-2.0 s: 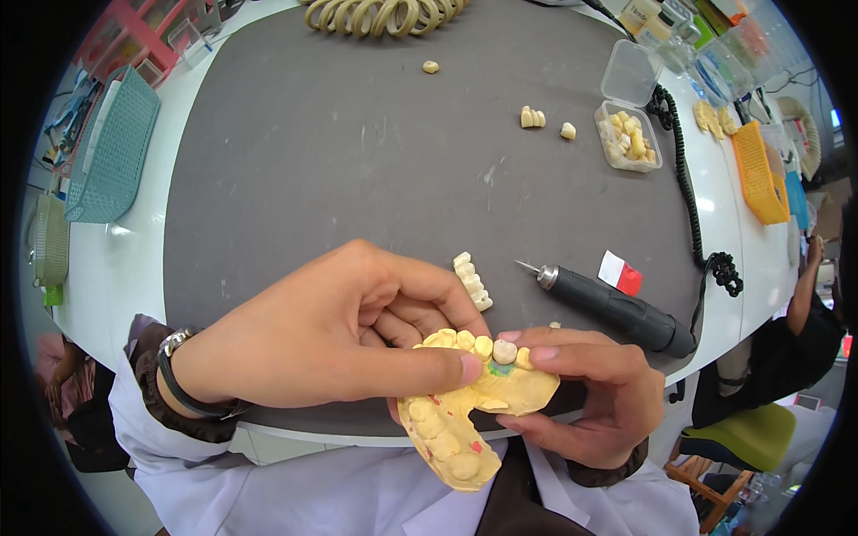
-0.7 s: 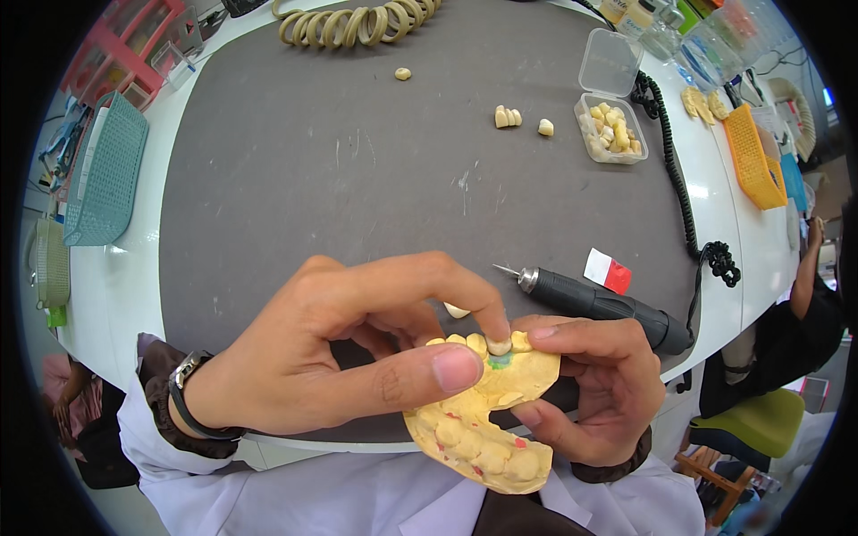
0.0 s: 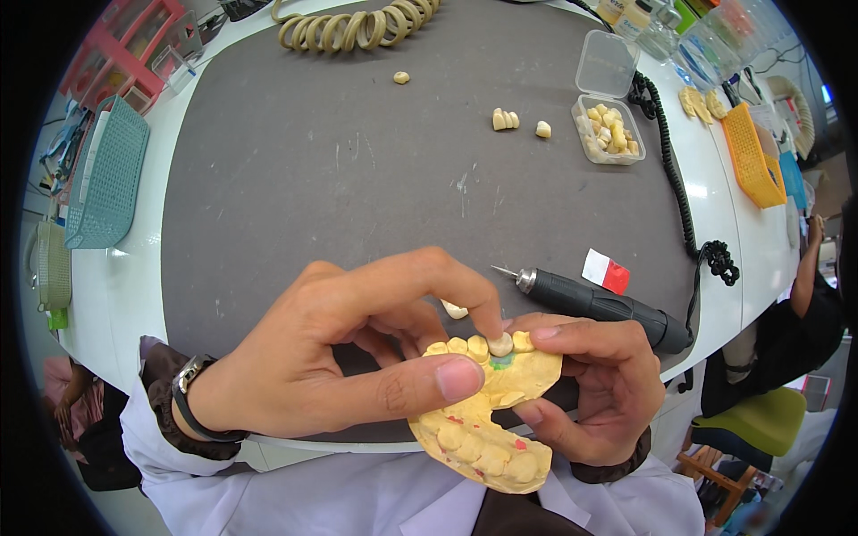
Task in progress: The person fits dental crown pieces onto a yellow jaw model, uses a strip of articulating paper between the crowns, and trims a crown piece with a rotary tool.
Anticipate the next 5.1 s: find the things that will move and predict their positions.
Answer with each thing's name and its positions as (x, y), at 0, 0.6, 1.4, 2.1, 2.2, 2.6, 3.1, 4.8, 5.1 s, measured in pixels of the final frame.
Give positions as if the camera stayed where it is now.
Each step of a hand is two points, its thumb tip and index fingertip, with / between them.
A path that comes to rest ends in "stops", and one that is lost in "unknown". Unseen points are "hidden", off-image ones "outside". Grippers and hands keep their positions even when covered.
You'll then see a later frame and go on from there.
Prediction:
yellow jaw model: (483, 405) (485, 406) (488, 410) (487, 401) (486, 389) (475, 387) (465, 383) stops
single dental crown with green base: (500, 346) (503, 347) (504, 348) (504, 346) (503, 359) (491, 354) (477, 357) stops
left hand: (470, 381)/(460, 323) (474, 381)/(461, 328) (470, 382)/(466, 326) (473, 379)/(465, 305) (470, 375)/(468, 303) (456, 378)/(466, 318) (453, 372)/(460, 322) unknown
right hand: (510, 407)/(539, 325) (509, 411)/(544, 331) (514, 412)/(546, 335) (511, 404)/(548, 341) (510, 399)/(553, 345) (508, 391)/(529, 350) (499, 391)/(512, 355) stops

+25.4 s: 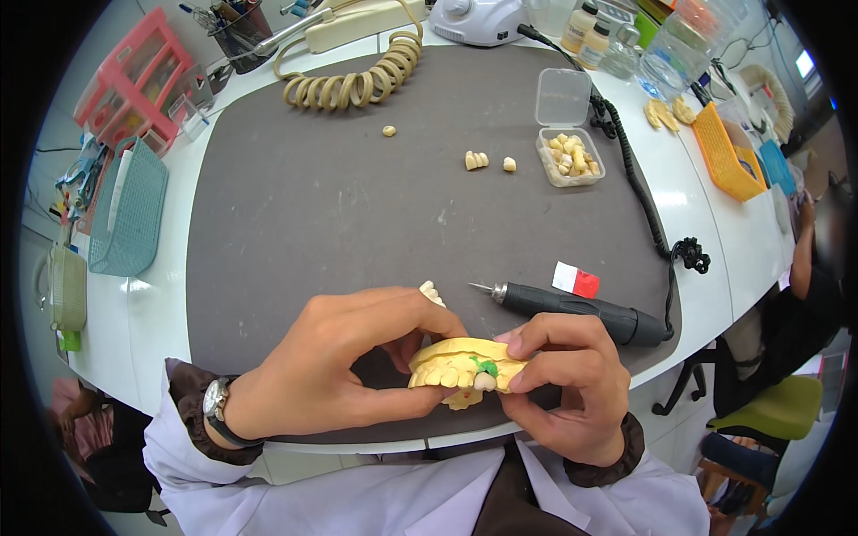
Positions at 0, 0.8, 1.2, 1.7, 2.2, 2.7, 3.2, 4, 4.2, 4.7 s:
yellow jaw model: (463, 368) (445, 368) (445, 370) (443, 364) (449, 363) (438, 376) (457, 359) (480, 357) stops
black rotary tool: (579, 310) (570, 308) (627, 240) (751, 109) (686, 97) (612, 158) (628, 184) (620, 179) (617, 182) (659, 194)
single dental crown with green base: (484, 381) (469, 357) (472, 359) (468, 355) (474, 359) (458, 371) (455, 336) (480, 332) (479, 326) (484, 313)
left hand: (431, 398)/(450, 341) (444, 378)/(436, 342) (443, 381)/(440, 343) (442, 375)/(437, 339) (445, 378)/(436, 345) (435, 392)/(417, 358) (443, 362)/(402, 349) (476, 355)/(482, 316) (478, 350)/(484, 308) (483, 338)/(493, 288)
right hand: (497, 383)/(508, 370) (584, 344)/(580, 294) (638, 285)/(611, 256) (786, 142)/(708, 37) (787, 156)/(644, 23) (577, 140)/(535, 126) (540, 156)/(517, 154) (529, 173)/(509, 149) (529, 170)/(512, 150) (589, 228)/(575, 141)

